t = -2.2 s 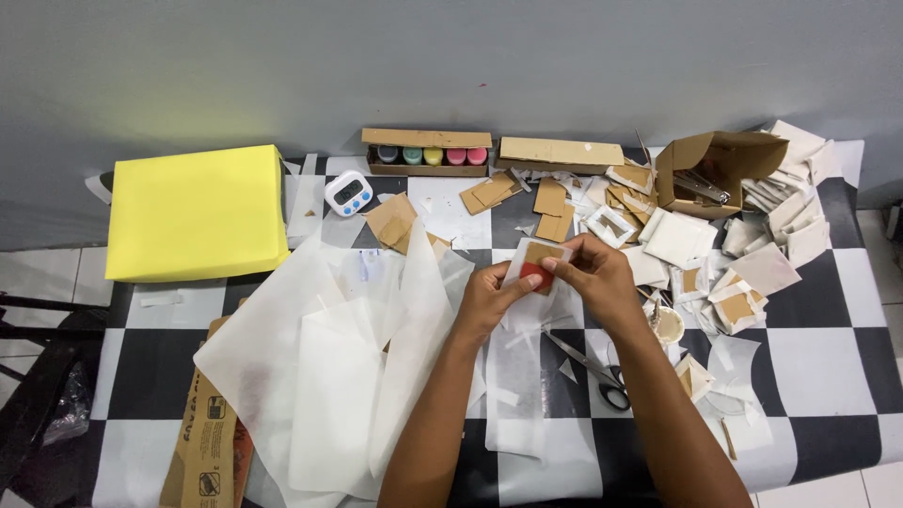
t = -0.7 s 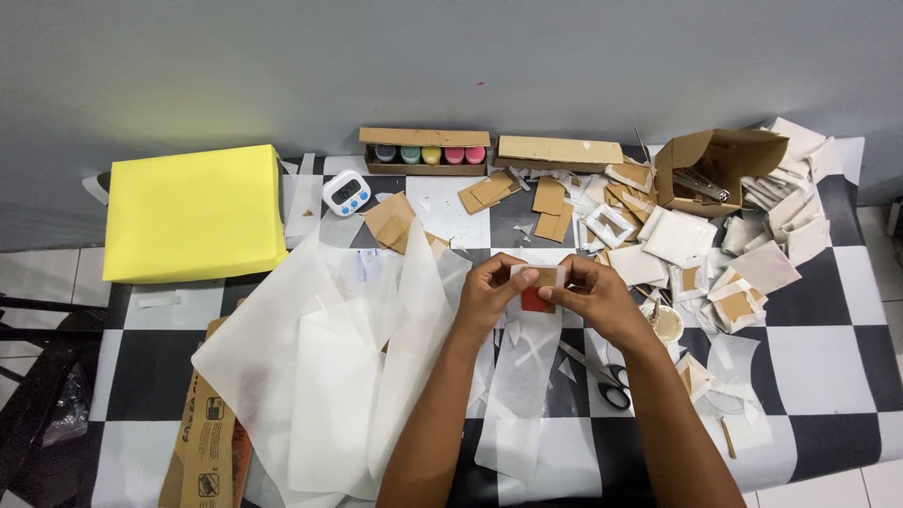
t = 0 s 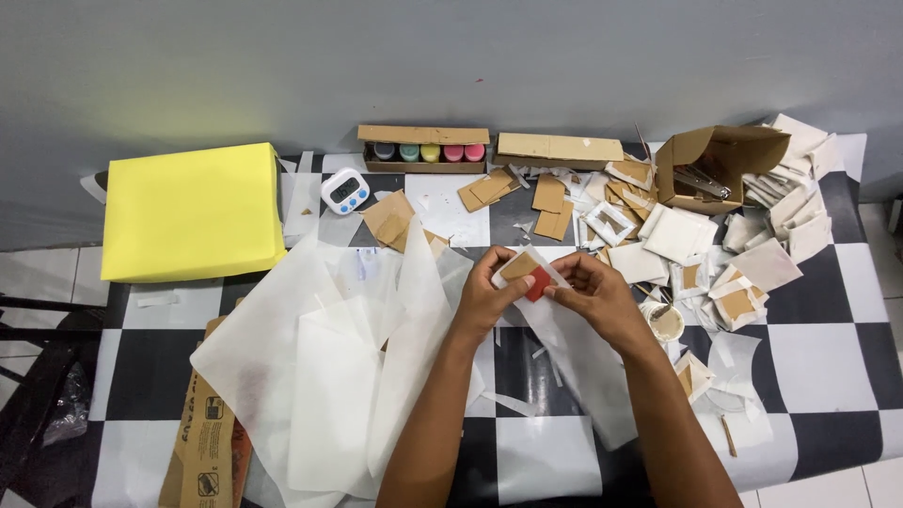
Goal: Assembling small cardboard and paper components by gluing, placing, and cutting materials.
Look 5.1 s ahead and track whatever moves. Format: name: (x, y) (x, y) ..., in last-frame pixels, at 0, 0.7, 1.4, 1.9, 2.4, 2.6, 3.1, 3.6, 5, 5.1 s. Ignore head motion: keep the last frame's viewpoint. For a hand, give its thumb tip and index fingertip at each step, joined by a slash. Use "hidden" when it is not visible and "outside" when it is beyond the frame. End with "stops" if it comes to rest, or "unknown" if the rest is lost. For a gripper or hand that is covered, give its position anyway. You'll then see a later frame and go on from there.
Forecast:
red and brown cardboard piece: (526, 275) (499, 267) (494, 261) (491, 261) (491, 260) (490, 260) (489, 261) (487, 260) (493, 262) (494, 262)
long translucent paper strip: (571, 346) (581, 324) (560, 231) (561, 231) (561, 230) (559, 231) (558, 232) stops
black-handled scissors: (599, 372) (599, 372) (599, 372) (599, 361) (599, 366) (592, 359) (559, 329) (545, 332) (540, 308) (540, 309)
left hand: (534, 279)/(520, 265) (503, 267)/(489, 243) (502, 256)/(484, 252) (497, 256)/(481, 247) (497, 254)/(477, 238) (496, 254)/(477, 238) (495, 255)/(477, 241) (490, 253)/(475, 235) (499, 255)/(484, 250) (499, 255)/(483, 249)
right hand: (543, 295)/(545, 271) (604, 350)/(588, 274) (617, 421)/(615, 404) (615, 403)/(611, 383) (613, 415)/(607, 388) (609, 406)/(593, 379) (556, 358)/(549, 341) (547, 362)/(538, 341) (535, 337)/(535, 314) (536, 337)/(535, 314)

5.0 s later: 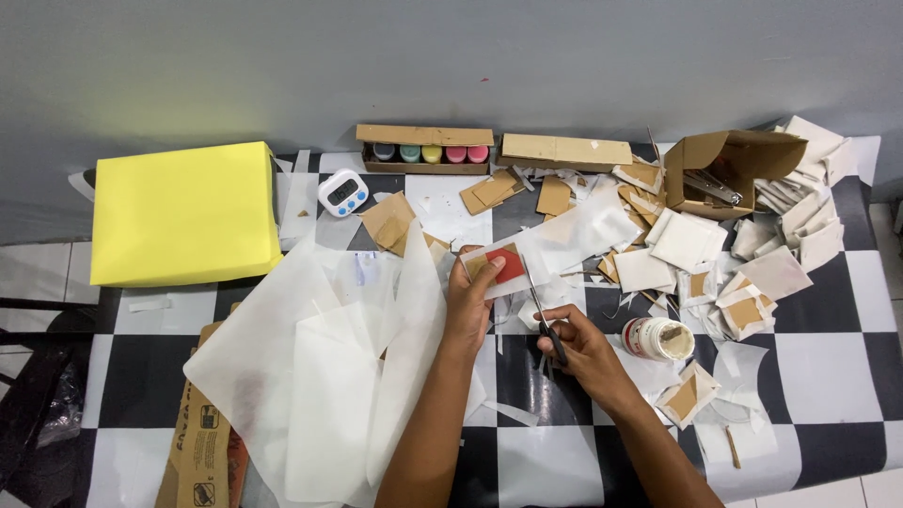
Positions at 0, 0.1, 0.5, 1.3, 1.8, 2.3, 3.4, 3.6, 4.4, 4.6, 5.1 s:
red and brown cardboard piece: (495, 265) (497, 265) (499, 270) (504, 274) (521, 280) (512, 282) (499, 258) (482, 248) (489, 251) stops
long translucent paper strip: (557, 241) (557, 241) (559, 243) (576, 236) (567, 235) stops
black-handled scissors: (546, 322) (546, 322) (547, 323) (550, 312) (581, 305) (565, 289) (562, 301) (538, 305) (535, 300) stops
small translucent paper piece: hidden hidden hidden (505, 275) (523, 283) (518, 283) (504, 261) (488, 251) (495, 252) stops
left hand: (502, 259)/(486, 253) (502, 258)/(486, 252) (507, 261)/(490, 256) (517, 268)/(500, 265) (536, 281)/(522, 271) (540, 276)/(514, 277) (512, 262)/(506, 270) (493, 255)/(486, 258) (506, 262)/(496, 264) stops
right hand: (537, 342)/(537, 318) (538, 342)/(538, 318) (537, 342)/(538, 315) (538, 328)/(543, 304) (544, 317)/(561, 285) (562, 294)/(591, 274) (529, 323)/(555, 275) (515, 331)/(536, 277) (514, 326)/(530, 288) stops

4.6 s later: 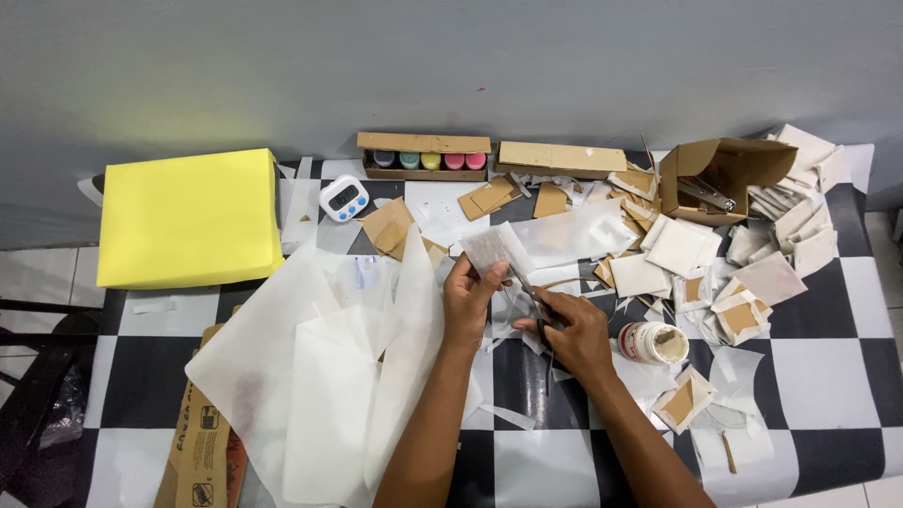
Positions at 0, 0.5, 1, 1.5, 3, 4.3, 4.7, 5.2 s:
red and brown cardboard piece: (490, 251) (489, 252) (495, 257) (504, 263) (530, 277) (549, 283) (550, 280) (536, 289)
black-handled scissors: (535, 302) (535, 298) (536, 298) (540, 300) (553, 300) (628, 288) (623, 288) (604, 288)
small translucent paper piece: (495, 253) (495, 253) (499, 257) (508, 263) (531, 279) (549, 283) (550, 280) (536, 289)
left hand: (508, 262)/(496, 265) (509, 265)/(498, 266) (516, 268)/(505, 274) (523, 272)/(509, 280) (541, 290)/(532, 291) (549, 306)/(541, 276) (551, 299)/(541, 276) (554, 304)/(545, 296)
right hand: (512, 324)/(529, 288) (514, 322)/(525, 293) (517, 324)/(527, 292) (518, 323)/(532, 291) (529, 317)/(543, 300) (572, 290)/(593, 283) (563, 292)/(584, 278) (550, 302)/(568, 283)

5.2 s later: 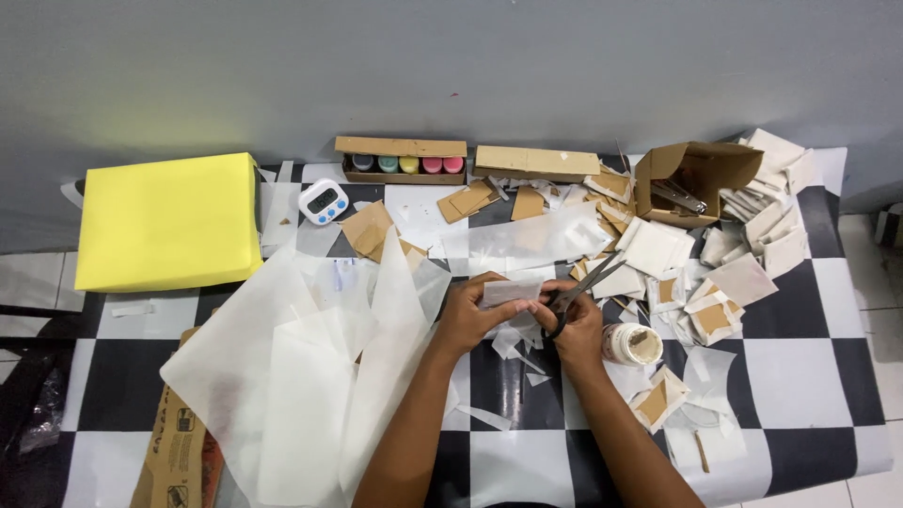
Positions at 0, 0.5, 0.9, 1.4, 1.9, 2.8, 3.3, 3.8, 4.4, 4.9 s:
red and brown cardboard piece: (511, 292) (473, 266) (463, 265) (468, 270) (470, 271) (475, 277) (494, 282) (510, 288) (465, 257) (476, 263)
black-handled scissors: (578, 291) (529, 305) (512, 303) (512, 307) (512, 306) (518, 301) (531, 298) (579, 292) (527, 308) (517, 309)
small translucent paper piece: (511, 292) (475, 266) (465, 264) (470, 269) (471, 271) (477, 277) (496, 282) (510, 288) (466, 256) (478, 263)
left hand: (526, 306)/(519, 299) (488, 268)/(488, 278) (481, 269)/(479, 276) (487, 272)/(480, 281) (489, 273)/(483, 284) (499, 276)/(491, 289) (513, 294)/(505, 294) (519, 303)/(505, 308) (480, 273)/(475, 280) (490, 276)/(485, 280)
right hand: (525, 305)/(543, 285) (501, 324)/(513, 287) (491, 335)/(504, 287) (493, 336)/(504, 290) (494, 331)/(502, 290) (497, 327)/(509, 290) (504, 323)/(519, 297) (524, 302)/(541, 285) (507, 348)/(513, 307) (494, 343)/(503, 305)

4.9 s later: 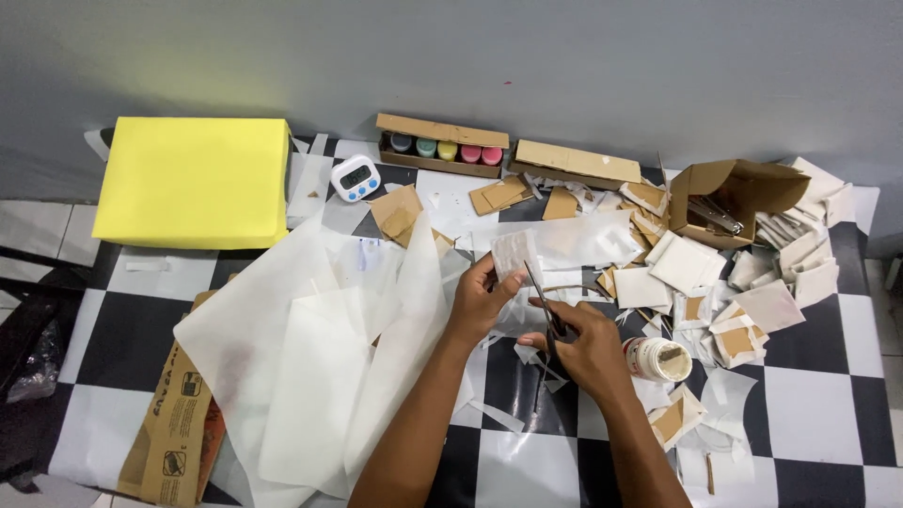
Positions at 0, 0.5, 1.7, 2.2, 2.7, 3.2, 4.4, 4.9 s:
red and brown cardboard piece: (512, 258) (512, 259) (523, 268) (530, 273) (526, 271) (505, 255) (502, 239) (554, 274)
black-handled scissors: (546, 310) (547, 310) (545, 307) (549, 300) (559, 295) (555, 298) (548, 312) (544, 323)
small translucent paper piece: (514, 258) (513, 259) (524, 268) (530, 273) (526, 271) (505, 255) (502, 239) (554, 274)
left hand: (526, 273)/(519, 277) (526, 275)/(524, 272) (534, 281)/(532, 284) (539, 287)/(535, 291) (531, 285)/(527, 288) (506, 268)/(501, 261) (509, 261)/(506, 259) (540, 286)/(538, 277)
right hand: (520, 342)/(532, 305) (523, 336)/(535, 303) (517, 331)/(534, 304) (519, 324)/(535, 301) (525, 317)/(543, 299) (530, 320)/(553, 306) (541, 347)/(550, 314) (557, 296)/(569, 280)

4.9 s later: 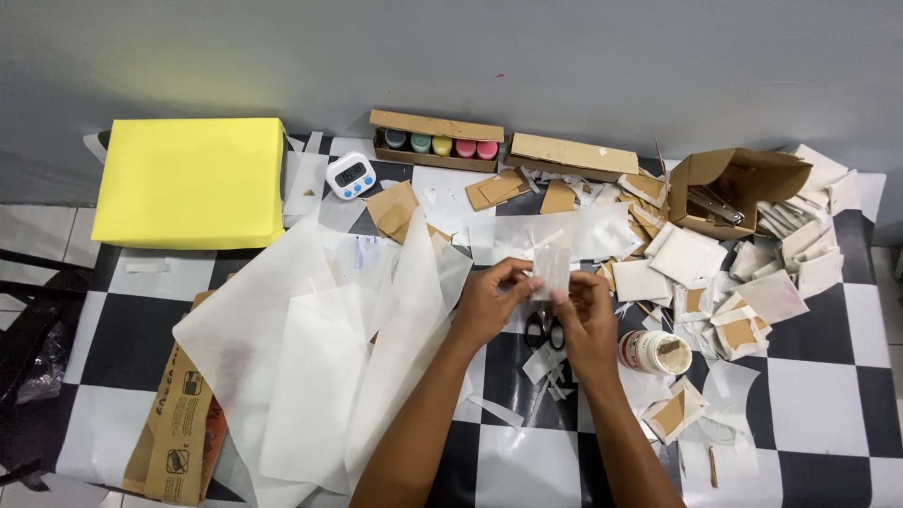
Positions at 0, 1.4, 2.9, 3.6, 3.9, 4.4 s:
red and brown cardboard piece: (552, 270) (548, 289) (472, 231) (525, 259) (535, 267) (534, 270)
long translucent paper strip: (557, 234) (535, 248) (492, 263) (533, 304) (541, 316) (540, 317)
left hand: (538, 282)/(535, 273) (478, 256)/(474, 259) (469, 237)/(466, 229) (521, 265)/(514, 258) (526, 274)/(521, 263) (505, 264)/(517, 259)
right hand: (555, 292)/(567, 275) (553, 301)/(566, 307) (512, 298)/(516, 284) (534, 284)/(550, 264) (534, 282)/(546, 271) (534, 281)/(544, 269)

